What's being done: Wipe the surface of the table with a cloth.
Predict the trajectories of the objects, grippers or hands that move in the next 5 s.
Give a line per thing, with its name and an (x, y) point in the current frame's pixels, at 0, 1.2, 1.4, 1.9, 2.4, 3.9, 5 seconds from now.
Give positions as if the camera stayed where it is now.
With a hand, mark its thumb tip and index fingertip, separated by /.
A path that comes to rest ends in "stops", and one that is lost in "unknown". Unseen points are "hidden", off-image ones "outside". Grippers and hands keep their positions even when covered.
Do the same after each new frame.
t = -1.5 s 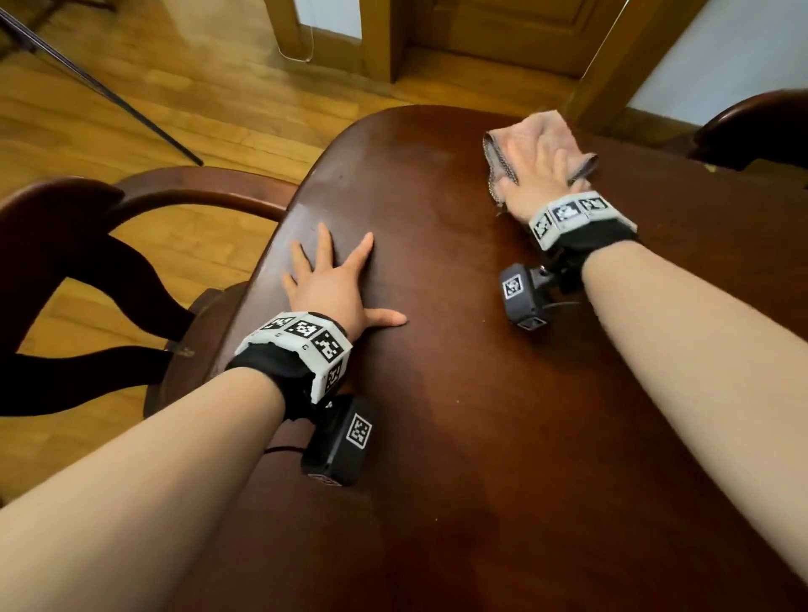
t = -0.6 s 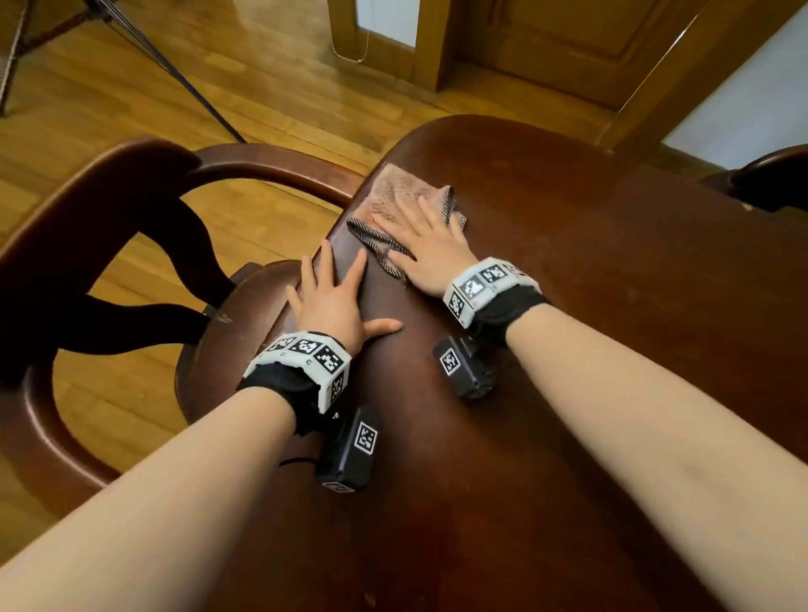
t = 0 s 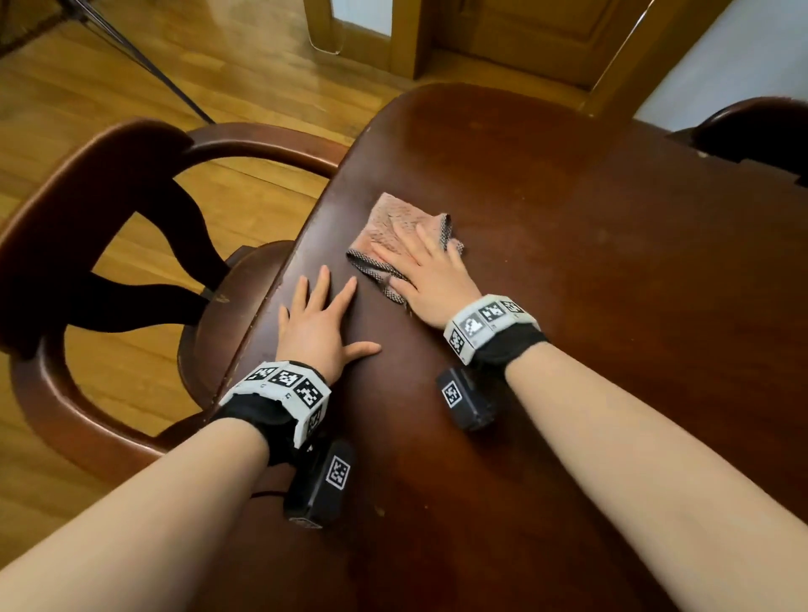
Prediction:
pink cloth: (401, 237) (451, 226) (479, 306) (413, 430) (472, 375) (322, 605) (386, 148)
left hand: (379, 341)/(353, 272) (393, 378)/(362, 304) (382, 396)/(339, 316) (354, 463)/(321, 376) (327, 528)/(302, 432) (257, 610)/(242, 514) (335, 398)/(304, 295)
right hand: (395, 277)/(380, 242) (419, 264)/(434, 217) (462, 349)/(463, 300) (389, 486)/(390, 428) (424, 403)/(439, 357) outside/(286, 601) (359, 177)/(365, 146)

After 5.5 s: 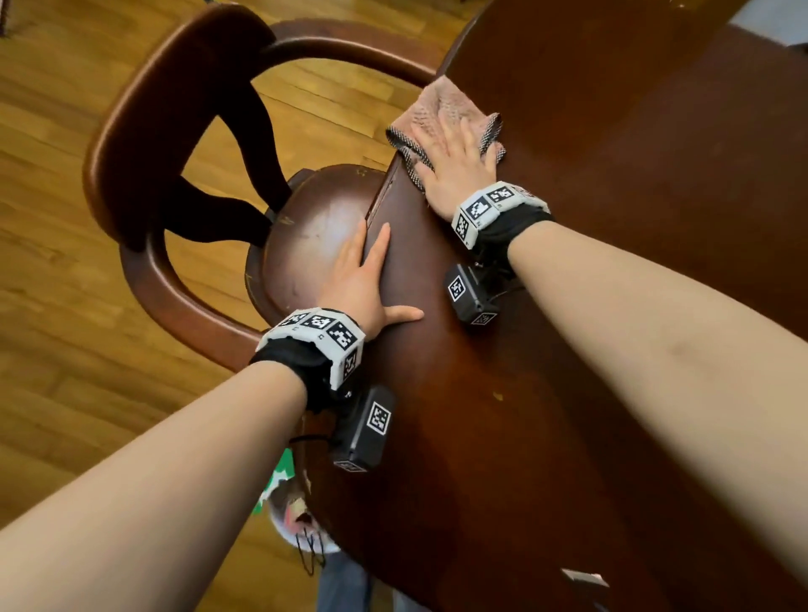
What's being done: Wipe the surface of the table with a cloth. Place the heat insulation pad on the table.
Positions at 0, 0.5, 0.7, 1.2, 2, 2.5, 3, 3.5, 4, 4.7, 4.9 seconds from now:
pink cloth: (443, 121) (373, 309) (358, 386) (474, 359) (533, 461) (411, 441) (739, 611) (643, 473) outside outside outside
left hand: (421, 310)/(384, 222) (316, 455)/(309, 382) (277, 472)/(296, 427) (306, 426)/(305, 424) (308, 445)/(302, 427) (341, 475)/(298, 422) (590, 607)/(542, 501) (591, 606)/(551, 503) outside/(527, 540) outside outside
right hand: (418, 161)/(417, 126) (343, 377)/(336, 329) (327, 466)/(315, 415) (445, 414)/(449, 363) (478, 505)/(505, 456) (383, 526)/(385, 468) outside (630, 554)/(632, 498) outside outside outside

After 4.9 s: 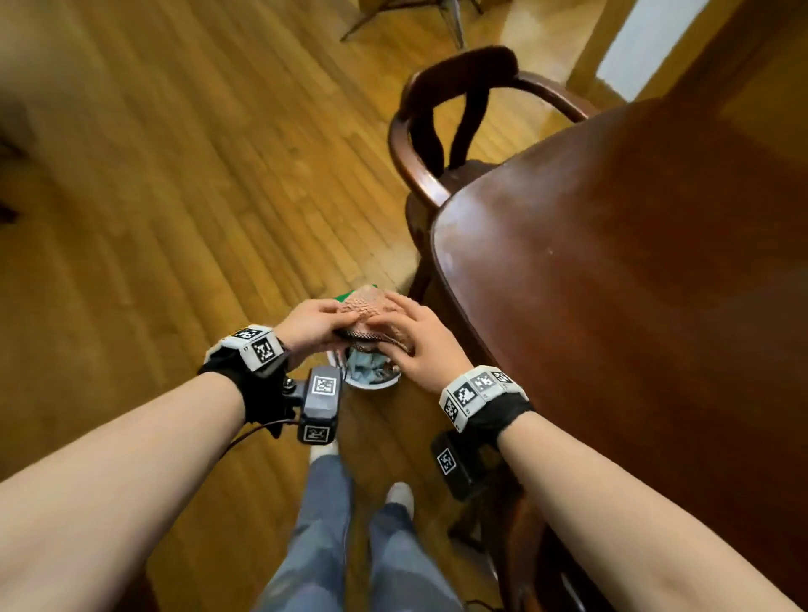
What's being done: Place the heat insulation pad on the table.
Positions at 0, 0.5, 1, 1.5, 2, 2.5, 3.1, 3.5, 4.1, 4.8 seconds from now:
pink cloth: (366, 313) (65, 552) outside outside outside outside outside outside outside hidden
left hand: (355, 317)/(359, 320) outside outside outside outside outside outside outside outside unknown
right hand: (379, 348)/(367, 319) (55, 491)/(81, 481) outside outside outside outside outside outside outside outside

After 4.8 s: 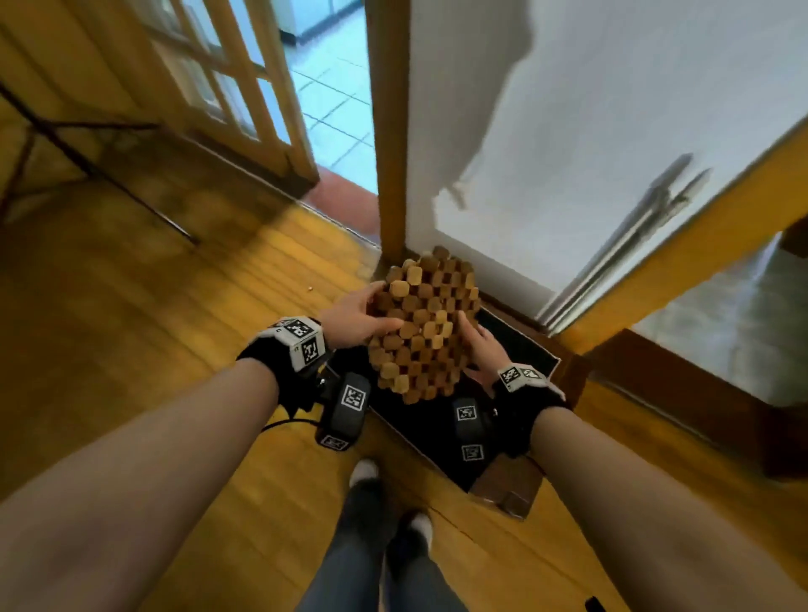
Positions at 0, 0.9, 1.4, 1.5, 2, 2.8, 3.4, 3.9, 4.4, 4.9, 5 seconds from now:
round wooden heat pad: (424, 324) outside outside outside outside outside outside hidden hidden hidden hidden
left hand: (410, 317)/(399, 288) outside outside outside outside unknown
right hand: (450, 309)/(461, 324) outside outside outside outside outside unknown

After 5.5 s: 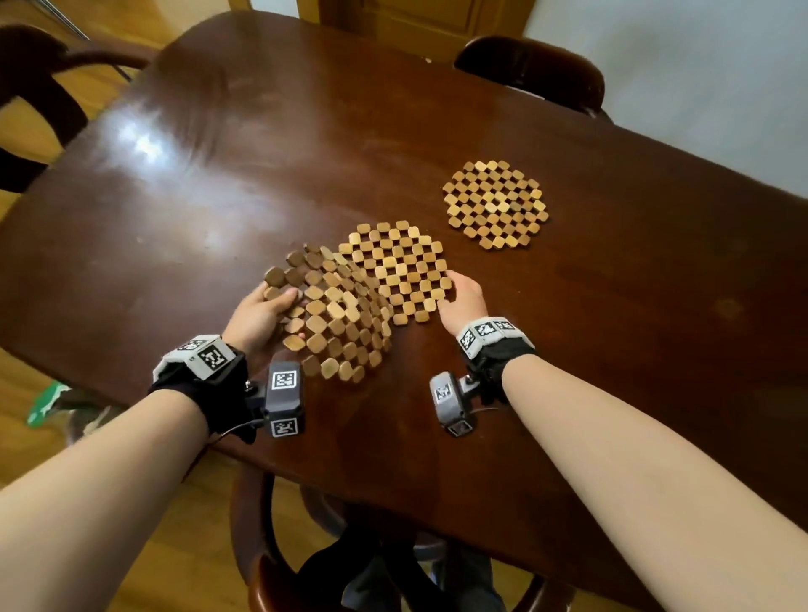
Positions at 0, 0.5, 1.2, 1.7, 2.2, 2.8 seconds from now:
round wooden heat pad: (395, 270) (381, 256) (384, 267) stops
round wooden heat pad: (330, 313) (354, 325) (540, 332) (563, 339) (565, 340) (561, 326)
left hand: (298, 293)/(306, 282) (322, 301)/(332, 291) (497, 319)/(501, 302) (500, 324)/(507, 317) (411, 309)/(396, 277) (410, 315)/(399, 281)
right hand: (443, 298)/(446, 272) (424, 288)/(411, 279) (589, 335)/(589, 322) (626, 335)/(628, 322) (532, 357)/(561, 325) (529, 344)/(558, 313)

